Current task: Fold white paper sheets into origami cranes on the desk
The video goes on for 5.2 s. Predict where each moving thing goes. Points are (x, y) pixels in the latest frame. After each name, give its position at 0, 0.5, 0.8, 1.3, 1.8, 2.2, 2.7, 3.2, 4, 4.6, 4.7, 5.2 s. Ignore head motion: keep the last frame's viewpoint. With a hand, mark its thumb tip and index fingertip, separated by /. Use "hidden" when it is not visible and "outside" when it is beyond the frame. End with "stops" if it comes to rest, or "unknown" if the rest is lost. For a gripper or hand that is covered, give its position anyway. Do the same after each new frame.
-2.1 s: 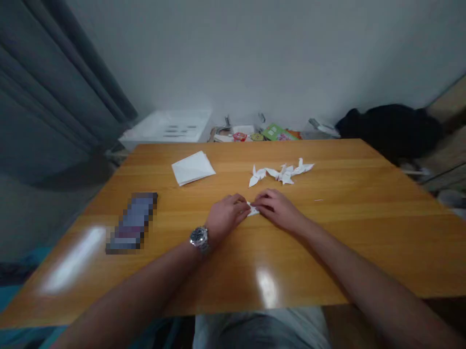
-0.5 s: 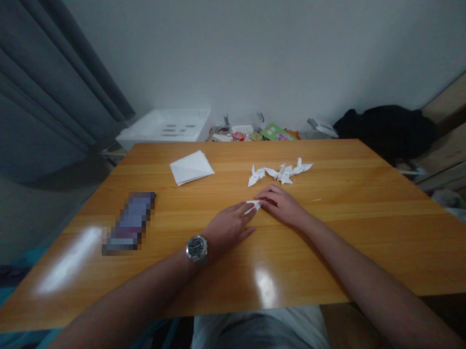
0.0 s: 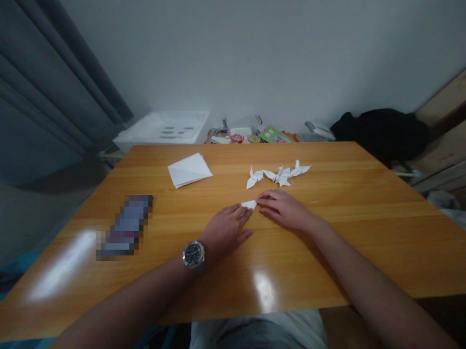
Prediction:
right hand: (262, 210)/(254, 204) (265, 207)/(256, 203) (266, 205)/(256, 200) (263, 218)/(255, 201) (263, 212)/(256, 195) (259, 222)/(250, 199) (257, 223)/(249, 200) (262, 216)/(257, 191) (262, 217)/(255, 204) (261, 219)/(251, 208) (260, 217)/(250, 207) (260, 213)/(250, 206)

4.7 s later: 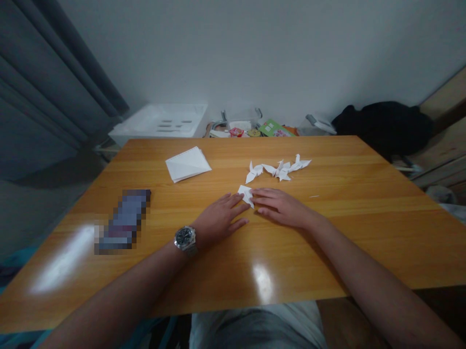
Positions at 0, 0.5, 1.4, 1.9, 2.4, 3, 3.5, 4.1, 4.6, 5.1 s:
partly folded white paper: (246, 195) (250, 197) (251, 200) (249, 205) (248, 208) (248, 209) (247, 207) (246, 205) (246, 208) (247, 212)
left hand: (247, 221)/(250, 206) (247, 227)/(255, 212) (248, 227)/(254, 210) (245, 211)/(245, 196) (244, 210)/(246, 200) (245, 212)/(248, 200) (245, 204)/(244, 196) (247, 203)/(243, 201) stops
right hand: (259, 211)/(249, 202) (259, 208)/(249, 200) (258, 199)/(252, 200) (253, 204)/(254, 196) (249, 207)/(248, 196) (250, 208)/(248, 197) (250, 206)/(249, 202) stops

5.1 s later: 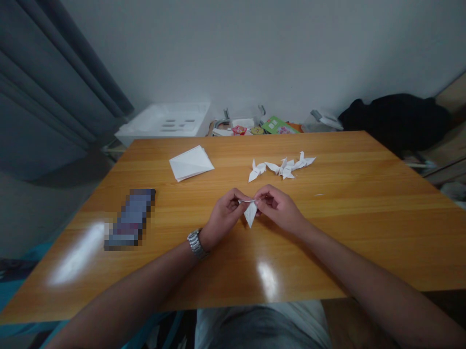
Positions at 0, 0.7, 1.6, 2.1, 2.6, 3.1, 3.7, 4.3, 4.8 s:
left hand: (252, 202)/(246, 203) (251, 201)/(248, 200) (251, 202)/(247, 196) (248, 198)/(247, 201) (251, 204)/(248, 205) (249, 204)/(248, 205) (249, 199)/(250, 202) (246, 197)/(248, 199) (250, 213)/(247, 203)
right hand: (255, 203)/(256, 201) (257, 201)/(256, 195) (255, 201)/(255, 202) (255, 202)/(255, 202) (255, 205)/(253, 209) (253, 206)/(252, 210) (256, 202)/(256, 208) (254, 205)/(253, 199) (257, 199)/(256, 202)

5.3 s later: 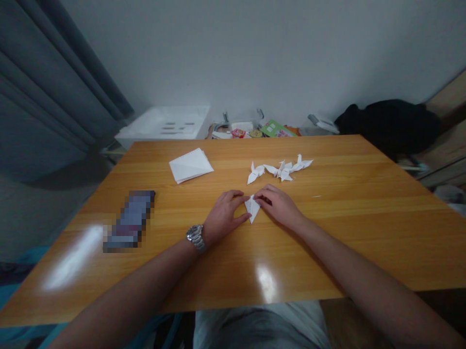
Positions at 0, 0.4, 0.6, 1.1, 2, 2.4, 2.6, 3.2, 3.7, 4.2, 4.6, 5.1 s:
left hand: (249, 215)/(251, 199) (247, 206)/(246, 207) (245, 212)/(250, 202) (244, 212)/(249, 202) (249, 217)/(253, 214) (253, 220)/(254, 207) (248, 214)/(250, 206) (245, 210)/(246, 209) (245, 205)/(246, 205) (246, 204)/(247, 204) (246, 203)/(244, 188) (238, 206)/(244, 194)
right hand: (258, 200)/(255, 200) (258, 200)/(255, 201) (260, 201)/(254, 203) (260, 208)/(262, 209) (260, 220)/(257, 217) (259, 212)/(259, 215) (258, 212)/(257, 214) (256, 208)/(254, 208) (255, 205)/(255, 206) (255, 205)/(260, 208) (254, 208)/(255, 203) (253, 206)/(252, 199)

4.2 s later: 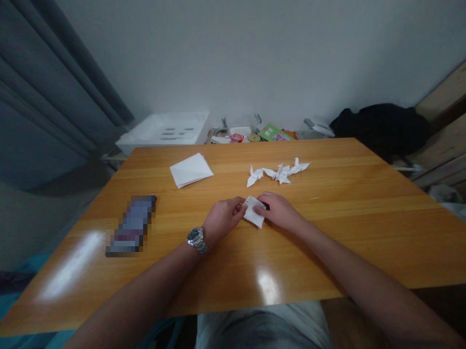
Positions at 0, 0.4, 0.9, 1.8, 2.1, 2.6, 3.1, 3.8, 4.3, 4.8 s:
left hand: (246, 207)/(247, 207) (245, 206)/(244, 191) (238, 209)/(243, 197) (243, 204)/(247, 205) (243, 204)/(245, 205) (242, 209)/(245, 206) (245, 210)/(247, 203) (246, 214)/(250, 208) (251, 211)/(250, 211) (248, 208)/(247, 210)
right hand: (255, 207)/(259, 211) (253, 211)/(254, 206) (253, 209)/(251, 202) (251, 207)/(247, 201) (251, 209)/(247, 203) (248, 213)/(244, 208) (255, 210)/(249, 204) (259, 210)/(256, 207) stops

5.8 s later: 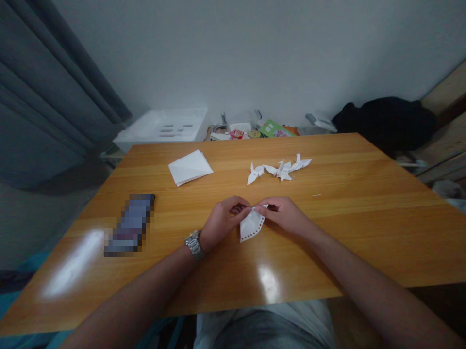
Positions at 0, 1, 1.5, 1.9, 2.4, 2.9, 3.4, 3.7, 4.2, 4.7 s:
partly folded white paper: (252, 222) (251, 225) (251, 217) (249, 217) (252, 222) (255, 206) (257, 218) stops
left hand: (252, 209)/(250, 210) (254, 212)/(251, 214) (251, 209)/(250, 209) (248, 208)/(248, 209) (253, 212)/(251, 213) (245, 207)/(250, 198) (247, 207)/(251, 202) (245, 201)/(250, 201) (243, 203)/(249, 202) (246, 201)/(247, 201)
right hand: (256, 210)/(252, 211) (257, 211)/(254, 214) (260, 205)/(258, 208) (260, 207)/(255, 209) (255, 213)/(253, 216) (262, 202)/(262, 205) (256, 212)/(257, 217) stops

